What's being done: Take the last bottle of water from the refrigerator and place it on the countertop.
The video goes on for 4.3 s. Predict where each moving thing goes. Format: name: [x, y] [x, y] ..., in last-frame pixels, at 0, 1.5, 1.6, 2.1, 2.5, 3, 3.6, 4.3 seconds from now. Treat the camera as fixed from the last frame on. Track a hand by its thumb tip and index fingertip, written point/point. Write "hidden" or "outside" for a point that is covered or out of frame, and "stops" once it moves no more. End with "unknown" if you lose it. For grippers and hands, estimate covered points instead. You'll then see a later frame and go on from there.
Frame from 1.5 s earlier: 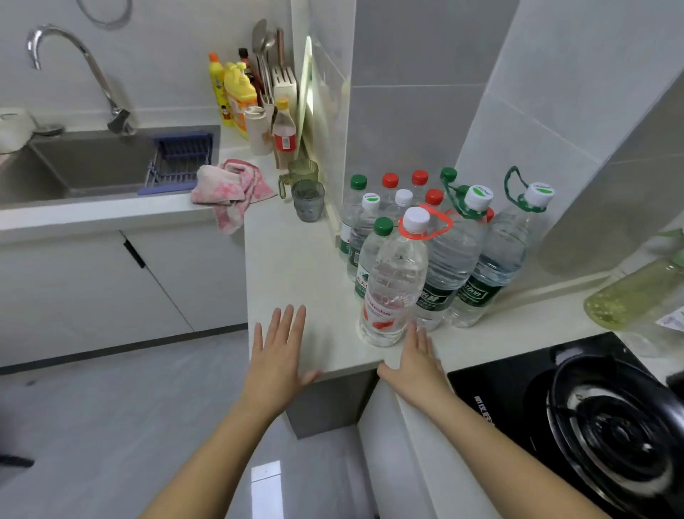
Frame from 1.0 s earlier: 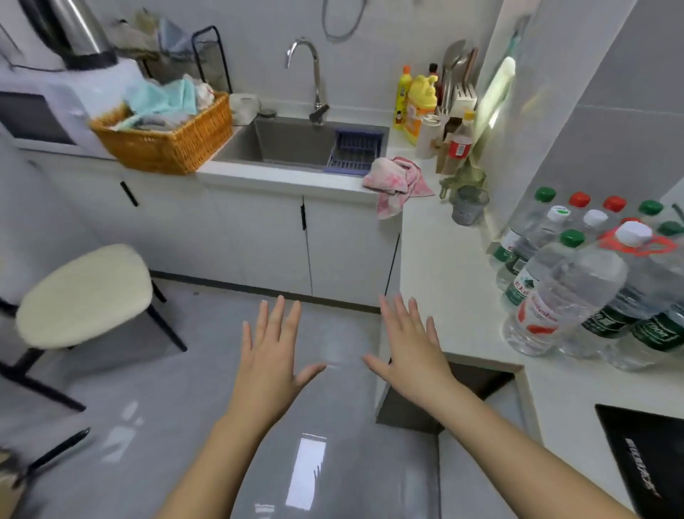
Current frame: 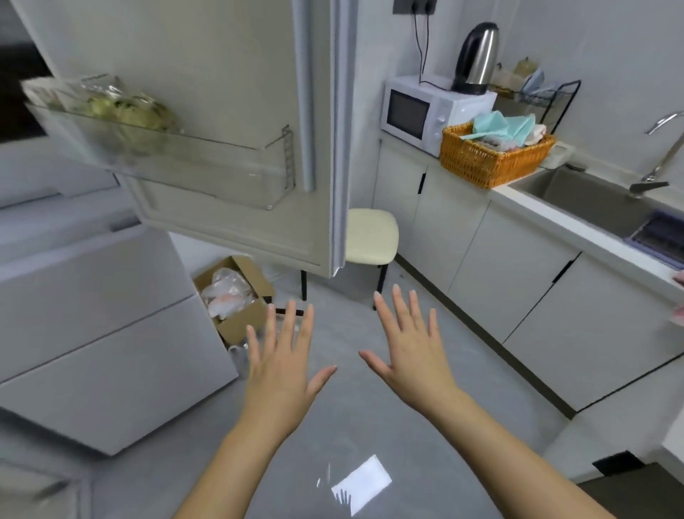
left hand: [334, 362]/[306, 310] outside outside outside outside outside outside outside
right hand: [360, 346]/[379, 290] outside outside outside outside outside outside outside

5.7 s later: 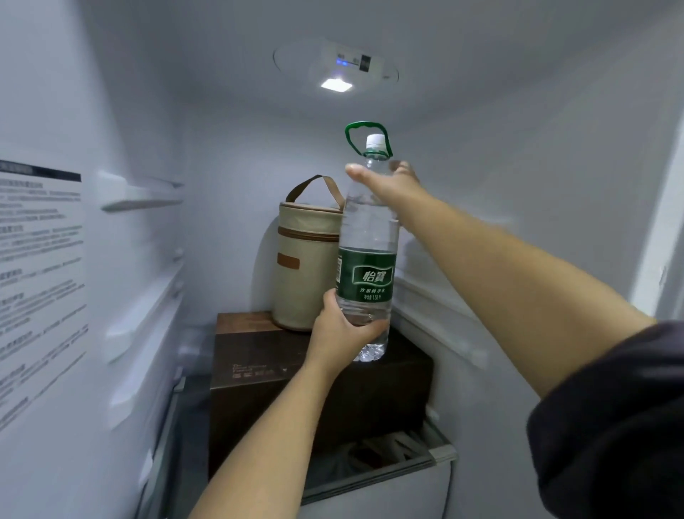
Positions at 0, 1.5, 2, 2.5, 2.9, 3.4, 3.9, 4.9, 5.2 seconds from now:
large clear water bottle with green label and green handle: [368, 248] [415, 258] [577, 330] hidden hidden hidden hidden hidden hidden
left hand: [386, 323]/[349, 290] [399, 341]/[371, 288] [468, 408]/[456, 352] outside unknown
right hand: [346, 166]/[389, 166] [437, 183]/[442, 185] [645, 215]/[635, 226] unknown

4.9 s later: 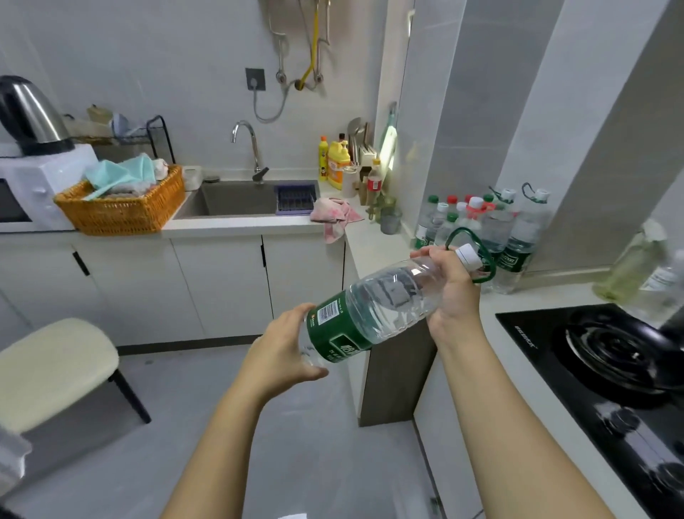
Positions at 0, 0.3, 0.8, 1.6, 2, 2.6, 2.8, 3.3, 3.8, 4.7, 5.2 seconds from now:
large clear water bottle with green label and green handle: [382, 306] [395, 292] [405, 268] [415, 259] [414, 260] [420, 248] [422, 246] [423, 246] [423, 245] [418, 248] [418, 248]
left hand: [328, 370]/[315, 302] [341, 334]/[334, 277] [383, 293]/[370, 252] [410, 271]/[399, 249] [410, 263]/[402, 249] [417, 251]/[408, 239] [415, 253]/[409, 238] [416, 251]/[406, 239] [415, 252]/[403, 239] [422, 257]/[410, 259] [416, 259]/[410, 259]
right hand: [425, 254]/[421, 254] [427, 233]/[425, 235] [439, 206]/[441, 204] [419, 191]/[423, 194] [407, 194]/[412, 196] [411, 182]/[416, 182] [411, 180]/[418, 179] [412, 181]/[419, 180] [408, 184]/[420, 180] [447, 226]/[453, 221] [450, 221]/[452, 219]

